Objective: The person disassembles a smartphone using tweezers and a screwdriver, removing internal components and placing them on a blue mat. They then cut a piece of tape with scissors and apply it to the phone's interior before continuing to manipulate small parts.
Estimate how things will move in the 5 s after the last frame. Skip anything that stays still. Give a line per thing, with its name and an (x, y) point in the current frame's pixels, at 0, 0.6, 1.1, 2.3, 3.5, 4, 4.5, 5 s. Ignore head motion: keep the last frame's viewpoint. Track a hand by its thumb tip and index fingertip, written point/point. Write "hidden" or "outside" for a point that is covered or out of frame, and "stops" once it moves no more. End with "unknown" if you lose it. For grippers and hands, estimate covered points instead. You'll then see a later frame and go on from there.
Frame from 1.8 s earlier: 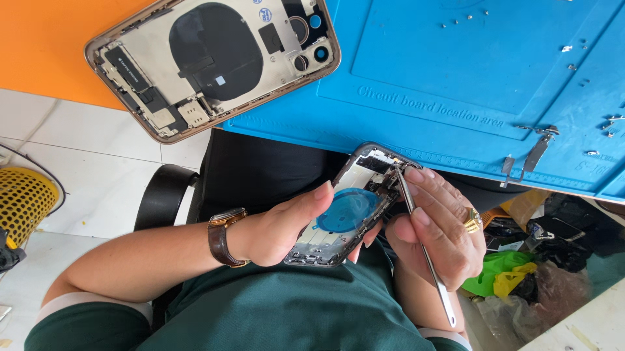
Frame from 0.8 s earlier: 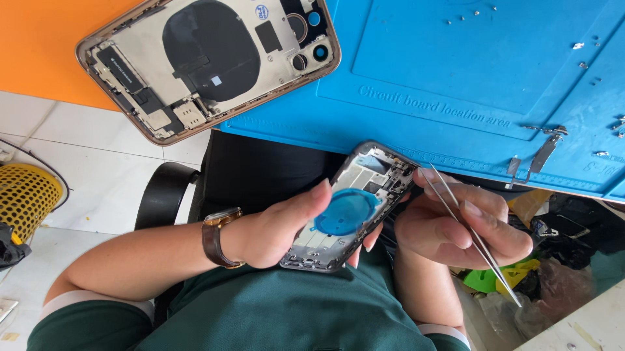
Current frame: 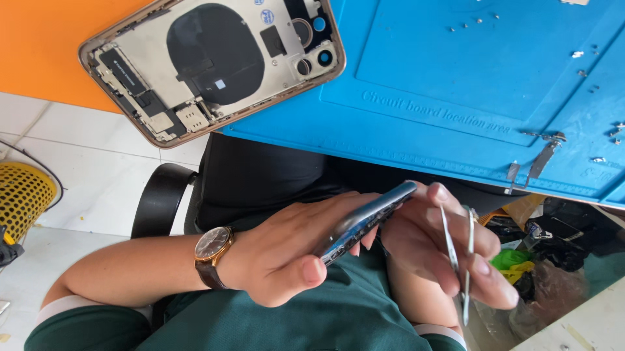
black phone housing with blue circular film: (359, 224) (349, 215) (354, 222) (352, 209) (347, 208) (349, 208) (344, 205) (345, 205)
silver tweezers: (461, 258) (449, 228) (449, 227) (438, 256) (457, 249) (443, 255) (429, 263) (437, 266)
left hand: (318, 266)/(390, 221) (327, 238)/(376, 215) (352, 268)/(378, 204) (340, 245)/(368, 209) (328, 230)/(375, 198) (333, 233)/(372, 203) (319, 208)/(371, 194) (321, 211)/(371, 195)
right hand: (455, 293)/(478, 269) (444, 255)/(467, 231) (445, 250)/(468, 228) (421, 259)/(437, 235) (454, 260)/(458, 230) (436, 263)/(443, 235) (411, 269)/(431, 245) (423, 267)/(442, 247)

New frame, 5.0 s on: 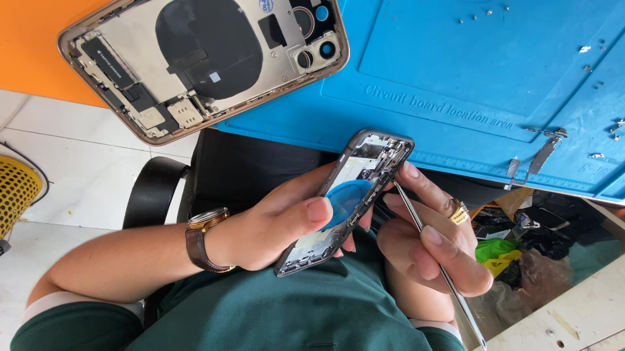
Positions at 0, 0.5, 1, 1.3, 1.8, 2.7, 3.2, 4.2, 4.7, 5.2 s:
black phone housing with blue circular film: (347, 202) (349, 204) (340, 192) (337, 183) (347, 186) (338, 191) (359, 212) (334, 187) stops
silver tweezers: (440, 264) (444, 265) (444, 261) (447, 255) (448, 258) (461, 275) (501, 270) outside outside outside
left hand: (324, 209)/(372, 191) (326, 218)/(376, 190) (309, 186)/(362, 230) (302, 161)/(360, 214) (316, 156)/(361, 229) (326, 179)/(353, 228) (363, 274)/(375, 168) (312, 160)/(372, 188) (313, 165)/(377, 167) (313, 162)/(378, 170)
right hand: (426, 264)/(445, 245) (431, 274)/(449, 246) (438, 281)/(449, 244) (438, 268)/(449, 238) (442, 284)/(455, 246) (449, 300)/(470, 251) (493, 290)/(531, 257) outside outside/(606, 214) outside/(583, 199)

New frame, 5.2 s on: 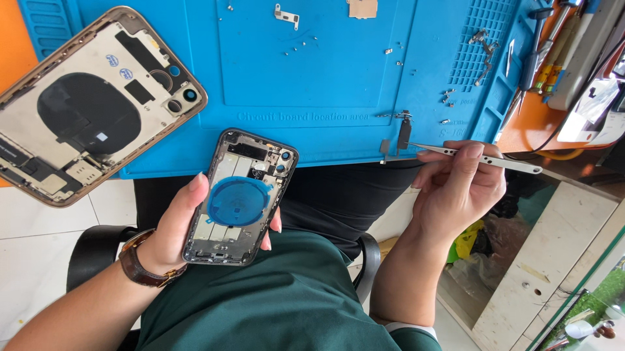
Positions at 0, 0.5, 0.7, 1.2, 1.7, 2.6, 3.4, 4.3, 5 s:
black phone housing with blue circular film: (240, 198) (238, 201) (244, 198) (242, 192) (240, 197) (263, 223) (583, 173) hidden hidden
silver tweezers: (476, 158) (486, 175) (467, 182) (447, 160) (437, 199) (575, 88) hidden hidden (550, 107)
left hand: (202, 181)/(281, 177) (202, 186)/(281, 186) (212, 176)/(290, 194) (207, 175)/(282, 184) (204, 178)/(284, 184) (235, 217)/(291, 207) (333, 217)/(344, 174) unknown
right hand: (478, 151)/(445, 156) (487, 162)/(472, 176) (497, 185)/(475, 179) (478, 165)/(463, 158) (436, 176)/(418, 149) (586, 95)/(588, 50) (563, 212)/(546, 194) (613, 229)/outside (454, 164)/(450, 154)

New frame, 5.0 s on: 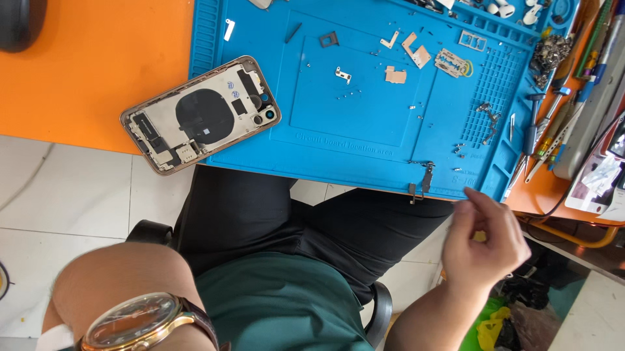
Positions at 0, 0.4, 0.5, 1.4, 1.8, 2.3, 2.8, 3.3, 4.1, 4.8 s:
black flex cable: (426, 180) (426, 180) (428, 183) (435, 193) (431, 184) (429, 180) (426, 176) (383, 177) (389, 186) (393, 192)
right hand: (472, 204)/(468, 197) (424, 206)/(436, 193) (429, 204)/(436, 193) (446, 206)/(447, 202) (428, 191)/(441, 190) (428, 189)/(439, 189) (432, 182)/(437, 184) (398, 198)/(394, 194) (396, 206)/(399, 201) (397, 207)/(398, 207)

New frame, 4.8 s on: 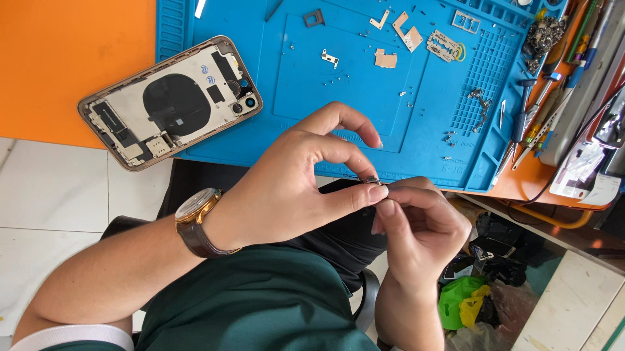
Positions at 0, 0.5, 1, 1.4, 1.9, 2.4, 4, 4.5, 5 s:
black flex cable: (381, 187) (380, 191) (378, 172) (378, 162) (385, 175) (375, 169) (384, 142) stops
left hand: (383, 196)/(374, 196) (385, 188)/(377, 188) (382, 170)/(373, 167) (370, 167)/(350, 160) (374, 187)/(358, 189) (367, 185)/(349, 188) (327, 164)/(317, 146) (312, 165)/(304, 146) (293, 285)/(329, 228)
right hand: (385, 201)/(386, 201) (392, 203)/(389, 200) (376, 201)/(375, 197) (377, 192)/(377, 187) (372, 208)/(374, 198) (376, 200)/(376, 196) unknown

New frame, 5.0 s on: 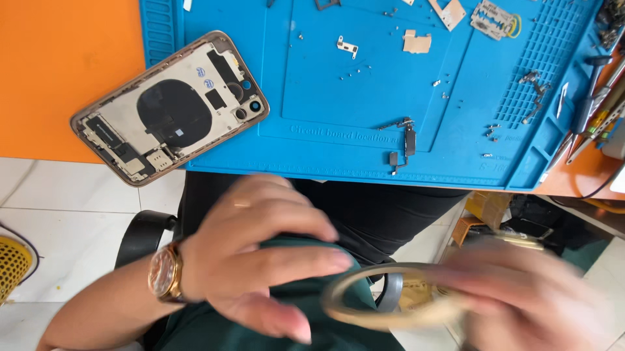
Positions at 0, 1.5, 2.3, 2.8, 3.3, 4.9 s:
thin roll of tape: (395, 295) (315, 240) (297, 267) (294, 265) (303, 253) (266, 240)
left hand: (299, 329)/(341, 254) (311, 244)/(323, 233) (317, 288)/(321, 225) (314, 286)/(316, 217) (319, 270)/(324, 242) (271, 286)/(307, 206)
right hand: (429, 288)/(414, 260) (342, 261)/(324, 239) (309, 273)/(317, 264) (308, 271)/(307, 243) (332, 242)/(331, 219) (566, 256)/(549, 196)

